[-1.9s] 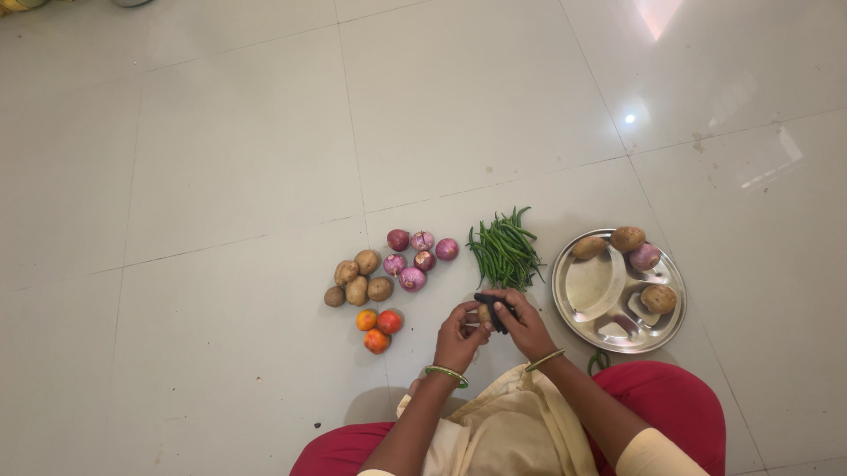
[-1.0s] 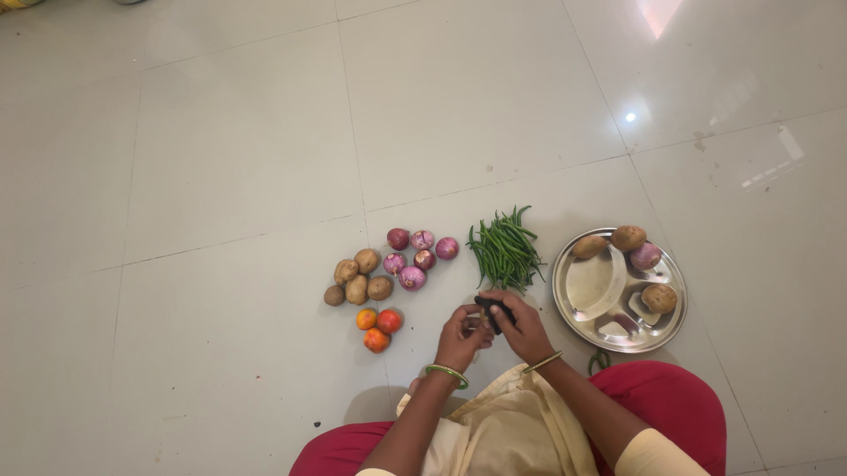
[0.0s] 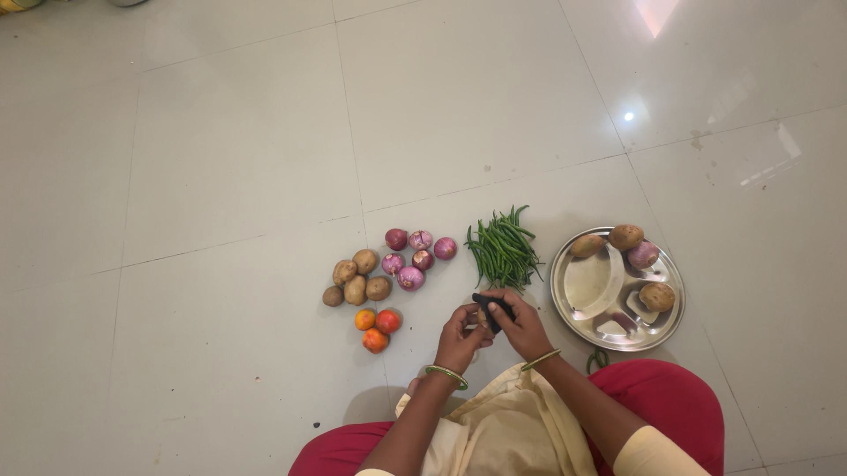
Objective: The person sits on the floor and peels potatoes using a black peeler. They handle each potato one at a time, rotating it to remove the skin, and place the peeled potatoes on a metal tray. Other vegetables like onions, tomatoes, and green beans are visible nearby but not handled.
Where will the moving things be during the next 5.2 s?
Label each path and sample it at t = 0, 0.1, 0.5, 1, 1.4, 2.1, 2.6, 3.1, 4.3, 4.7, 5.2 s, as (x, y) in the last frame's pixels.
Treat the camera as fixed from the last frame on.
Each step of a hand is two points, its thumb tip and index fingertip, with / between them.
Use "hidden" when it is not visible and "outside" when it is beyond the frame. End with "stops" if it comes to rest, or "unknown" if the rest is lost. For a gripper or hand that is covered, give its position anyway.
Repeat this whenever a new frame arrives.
small brown potato: (482, 317) (484, 315) (468, 304) (478, 312) (470, 304) (483, 314) (472, 307) (480, 310) (467, 304) (485, 316) (468, 303)
left hand: (485, 324)/(483, 307) (486, 323)/(483, 305) (467, 310)/(460, 294) (482, 319)/(477, 299) (467, 307)/(460, 295) (483, 317)/(478, 304) (476, 314)/(468, 299) (479, 315)/(474, 300) (470, 310)/(463, 298) (486, 323)/(481, 306) (472, 312)/(463, 295)

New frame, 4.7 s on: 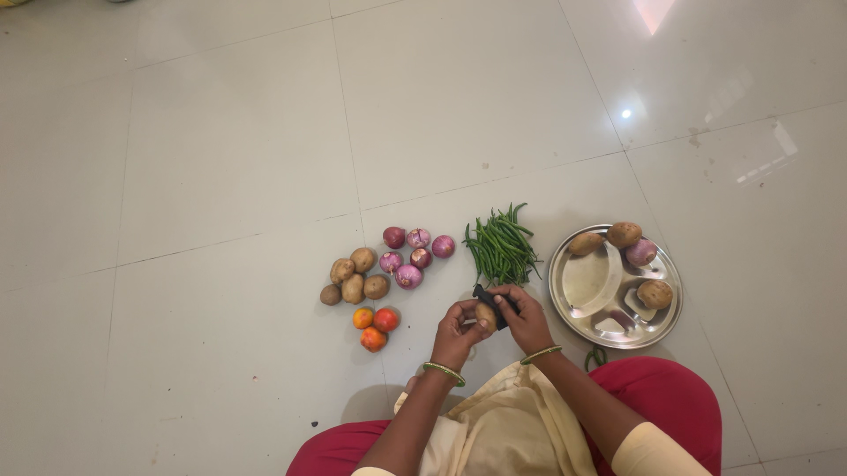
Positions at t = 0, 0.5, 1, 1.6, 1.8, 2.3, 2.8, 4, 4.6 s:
small brown potato: (484, 315) (467, 301) (483, 311) (465, 302) (480, 312) (469, 300) (484, 312) (472, 305) (481, 315)
left hand: (485, 322)/(480, 304) (471, 310)/(462, 293) (483, 318)/(476, 298) (472, 311)/(461, 292) (485, 320)/(476, 300) (471, 308)/(462, 290) (484, 320)/(478, 299) (468, 312)/(459, 294) (483, 321)/(474, 303)

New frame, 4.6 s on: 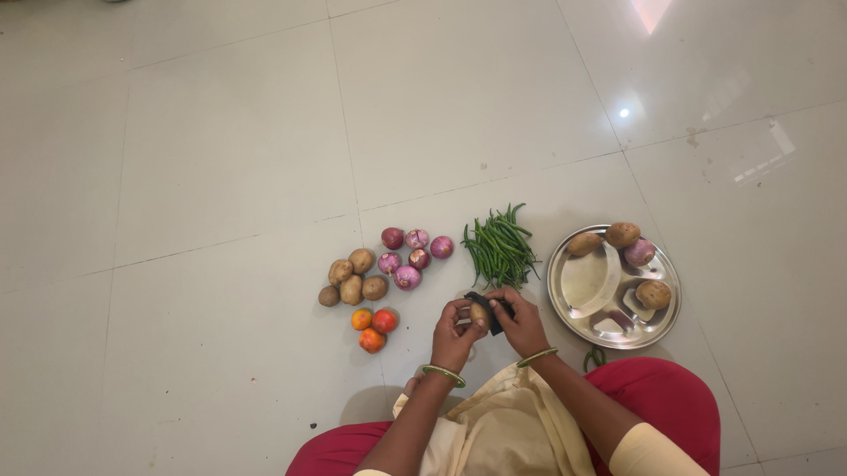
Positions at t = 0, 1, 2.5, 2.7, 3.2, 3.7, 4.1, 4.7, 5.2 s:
small brown potato: (479, 315) (466, 303) (482, 314) (478, 310) (472, 309) (471, 306) (464, 307) (467, 304) (478, 316)
left hand: (482, 320)/(473, 303) (469, 312)/(458, 293) (485, 323)/(476, 305) (479, 318)/(468, 301) (479, 318)/(466, 300) (474, 314)/(462, 298) (472, 315)/(460, 298) (470, 312)/(457, 295) (481, 323)/(470, 302)

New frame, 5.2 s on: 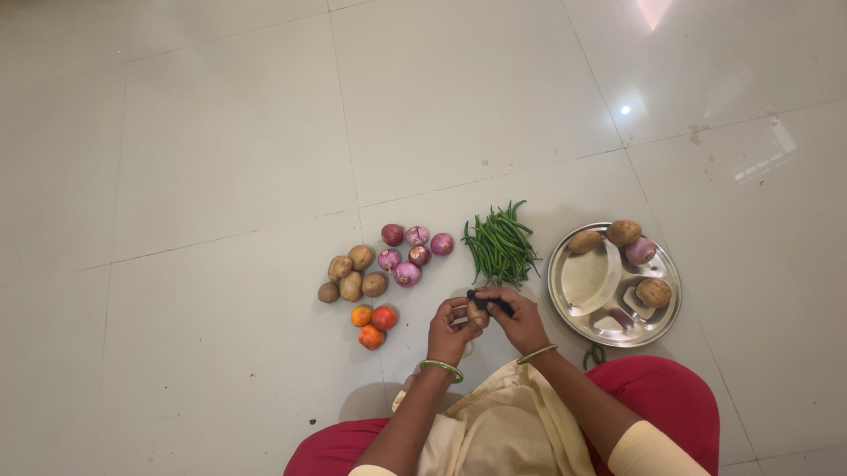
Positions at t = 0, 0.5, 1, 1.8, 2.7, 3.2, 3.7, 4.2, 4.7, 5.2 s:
small brown potato: (478, 313) (462, 302) (474, 308) (472, 306) (465, 301) (474, 309) (455, 296) hidden hidden hidden
left hand: (481, 321)/(470, 300) (468, 311)/(456, 294) (477, 317)/(466, 297) (474, 313)/(463, 294) (467, 309)/(455, 293) (475, 317)/(465, 298) (452, 301)/(444, 282) (458, 361)/(447, 359) (423, 419)/(423, 411) (433, 351)/(433, 350)
right hand: (490, 306)/(480, 295) (487, 310)/(481, 297) (489, 303)/(481, 294) (488, 305)/(482, 294) (486, 307)/(483, 297) (490, 307)/(486, 299) (492, 370)/(480, 346) (495, 373)/(481, 343) (495, 368)/(483, 342) (518, 380)/(518, 372)

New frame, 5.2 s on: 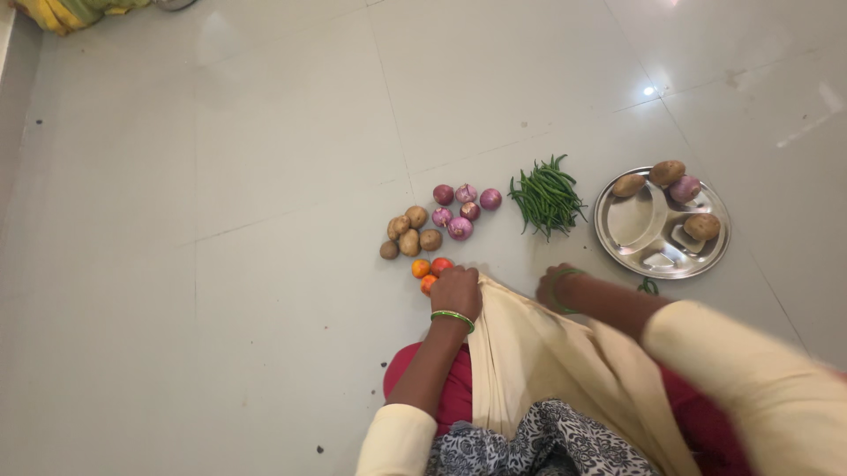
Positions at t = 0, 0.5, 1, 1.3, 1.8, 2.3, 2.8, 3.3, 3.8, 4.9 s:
small brown potato: hidden hidden (464, 264) (475, 275) (526, 320) (437, 285) (484, 270) (491, 268) hidden (490, 271)
black peeler: hidden hidden hidden hidden hidden hidden (528, 243) (488, 257) (473, 273) (491, 256)
left hand: (471, 284)/(472, 283) (478, 269)/(477, 268) (475, 259)/(471, 257) (495, 269)/(492, 265) (566, 310)/(565, 300) (457, 277)/(452, 274) (495, 275)/(486, 259) (500, 270)/(492, 262) (486, 282)/(475, 265) (494, 282)/(484, 265)
right hand: (555, 308)/(555, 303) (650, 421)/(594, 396) (657, 403)/(650, 395) (728, 405)/(709, 385) (750, 403)/(734, 385) (719, 359)/(708, 340) (526, 241)/(523, 234) (497, 251)/(487, 255) (499, 282)/(475, 264) (505, 263)/(491, 252)

